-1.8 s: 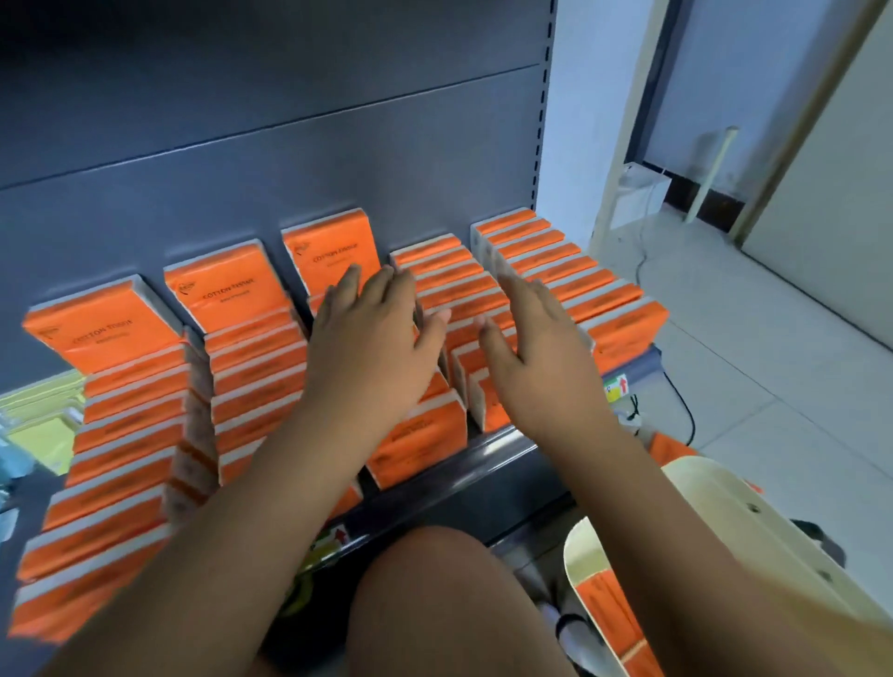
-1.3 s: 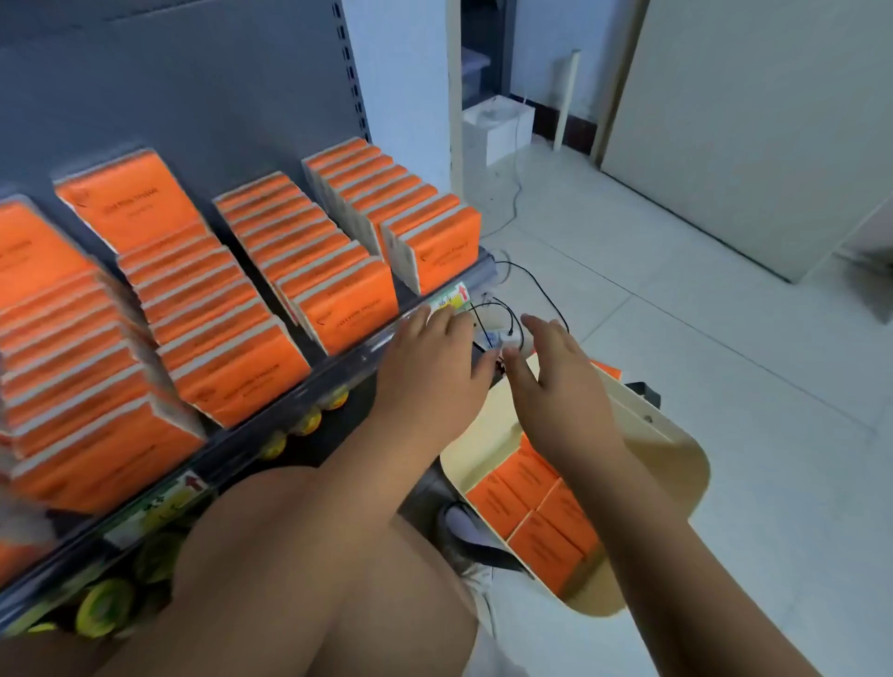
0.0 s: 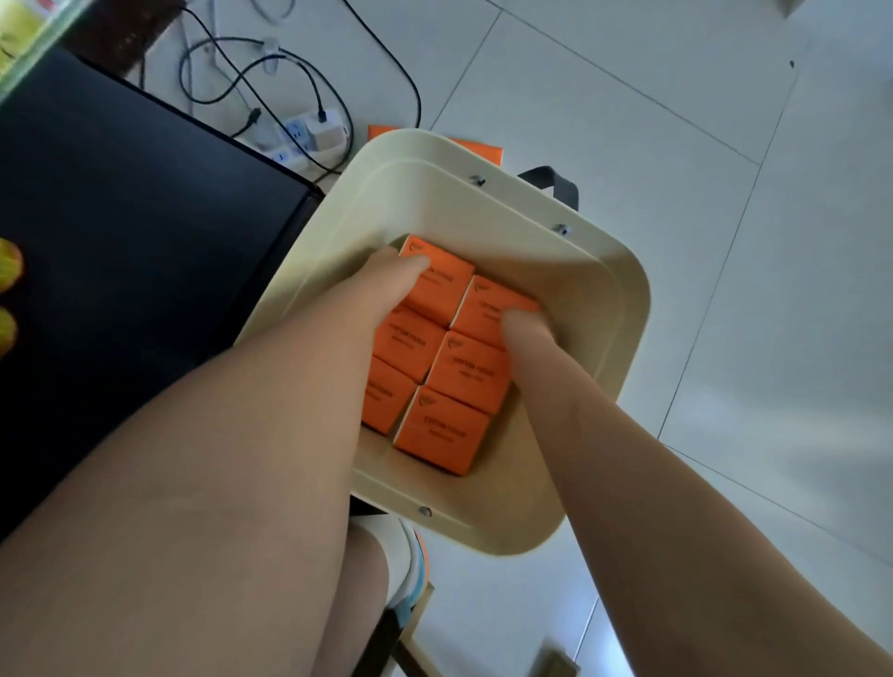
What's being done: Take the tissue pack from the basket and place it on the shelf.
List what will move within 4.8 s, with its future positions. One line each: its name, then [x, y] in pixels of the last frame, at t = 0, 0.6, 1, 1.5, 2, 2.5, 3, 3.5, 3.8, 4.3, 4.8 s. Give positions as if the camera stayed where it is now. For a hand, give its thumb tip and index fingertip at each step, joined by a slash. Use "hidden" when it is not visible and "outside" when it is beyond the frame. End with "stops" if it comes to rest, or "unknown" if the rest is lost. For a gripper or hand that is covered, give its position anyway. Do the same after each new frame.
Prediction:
orange tissue pack: [435, 279] [440, 283] [427, 279] [265, 255] hidden hidden hidden hidden hidden hidden hidden
orange tissue pack: [491, 310] [498, 317] [492, 301] [437, 234] hidden hidden hidden hidden hidden hidden hidden
left hand: [429, 260]/[423, 275] [425, 276]/[394, 252] [406, 285]/[381, 278] [178, 302]/[155, 213] unknown
right hand: [502, 319]/[496, 320] [528, 313]/[533, 316] [503, 311]/[509, 303] [461, 248]/[453, 246] unknown

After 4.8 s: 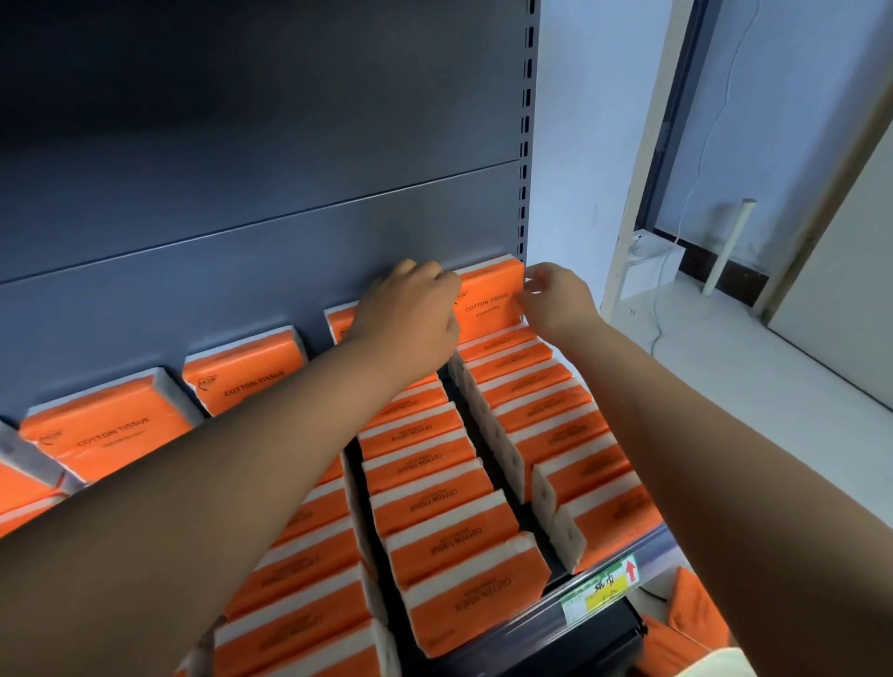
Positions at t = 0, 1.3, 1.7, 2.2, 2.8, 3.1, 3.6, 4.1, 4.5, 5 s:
orange tissue pack: outside outside outside outside outside outside outside outside [374, 579] outside
left hand: [445, 308]/[446, 301] outside outside outside outside outside outside outside [194, 635]/[170, 585] outside
right hand: [531, 294]/[523, 283] outside outside outside outside outside outside outside [494, 649]/[486, 576] outside

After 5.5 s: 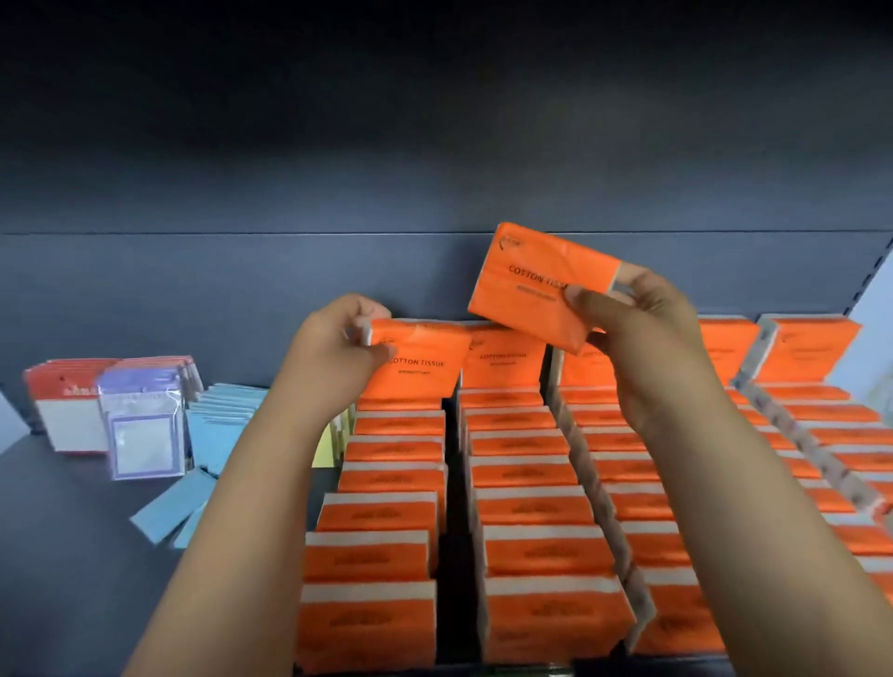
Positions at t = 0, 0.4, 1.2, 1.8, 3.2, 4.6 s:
orange tissue pack: [416, 359] [393, 371] [400, 373] [373, 373] stops
orange tissue pack: [544, 285] [515, 322] [508, 360] [515, 368] hidden hidden
left hand: [383, 351]/[389, 325] [349, 358]/[368, 348] [366, 351]/[374, 327] [498, 377]/[487, 354] outside outside
right hand: [570, 294]/[579, 273] [546, 329]/[555, 303] [549, 363]/[546, 334] [548, 367]/[544, 347] outside outside

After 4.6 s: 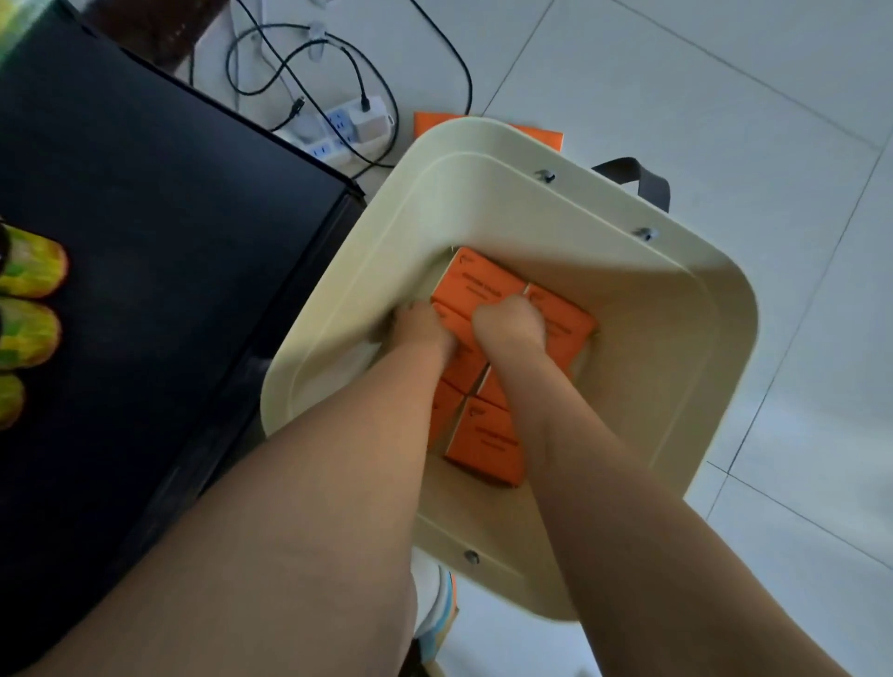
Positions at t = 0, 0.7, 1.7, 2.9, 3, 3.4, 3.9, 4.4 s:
orange tissue pack: [462, 352] [457, 338] [55, 235] hidden hidden hidden hidden hidden
left hand: [450, 333]/[437, 333] [448, 321]/[436, 316] outside unknown
right hand: [491, 315]/[490, 321] [473, 288]/[505, 286] unknown

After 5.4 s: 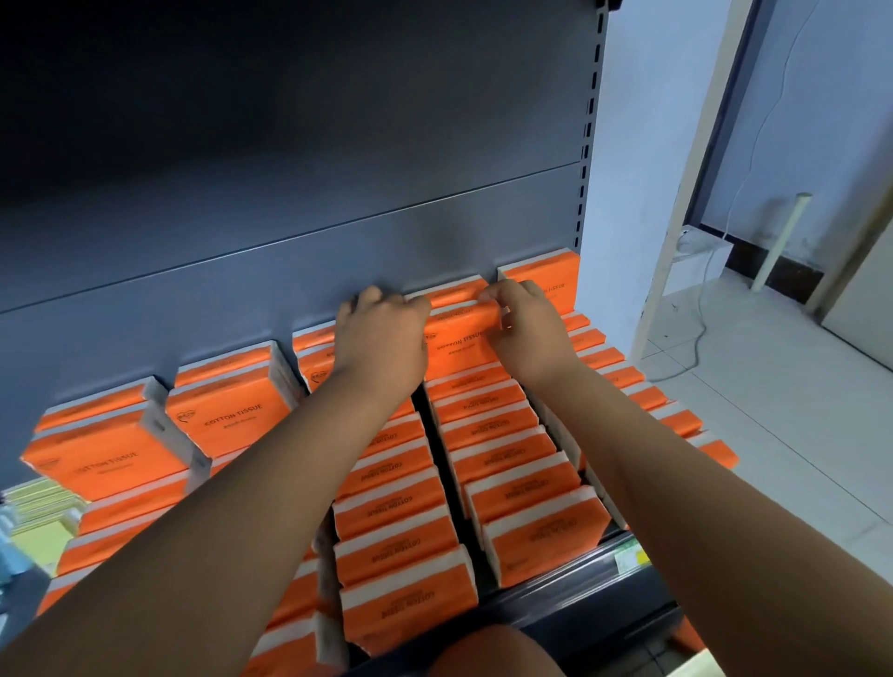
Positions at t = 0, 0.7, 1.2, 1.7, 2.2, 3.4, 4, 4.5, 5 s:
left hand: [406, 336]/[414, 321] [485, 367]/[455, 326] [581, 445]/[547, 383] [728, 608]/[675, 530] outside outside outside outside outside
right hand: [502, 333]/[478, 299] [531, 365]/[547, 335] [639, 426]/[656, 382] [807, 607]/[830, 549] outside outside outside outside outside

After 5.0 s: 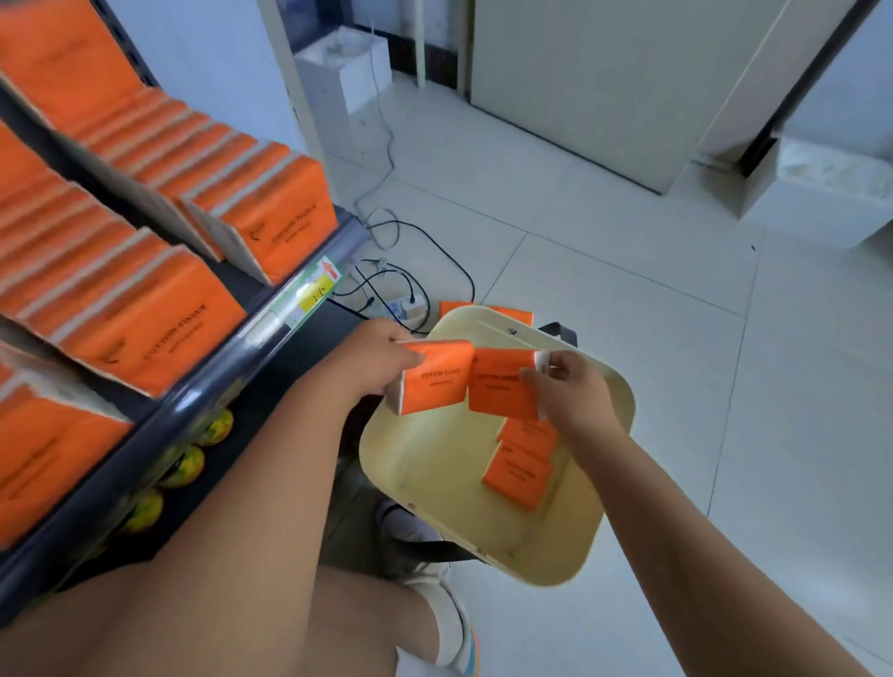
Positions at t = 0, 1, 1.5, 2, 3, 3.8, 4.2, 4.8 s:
orange tissue pack: [431, 375] [143, 132] outside [48, 22] outside stops
orange tissue pack: [505, 382] [292, 67] outside outside [80, 37] [86, 21] [16, 29] [16, 29]
left hand: [420, 357]/[419, 345] [106, 136]/[92, 102] outside [4, 24]/outside [23, 20]/[26, 6] [66, 28]/outside [161, 48]/outside [414, 232]/[377, 174]
right hand: [525, 362]/[537, 359] [347, 67]/[361, 61] outside outside [122, 9]/outside [133, 17]/[163, 29] [214, 72]/[236, 32] [444, 220]/[472, 177]

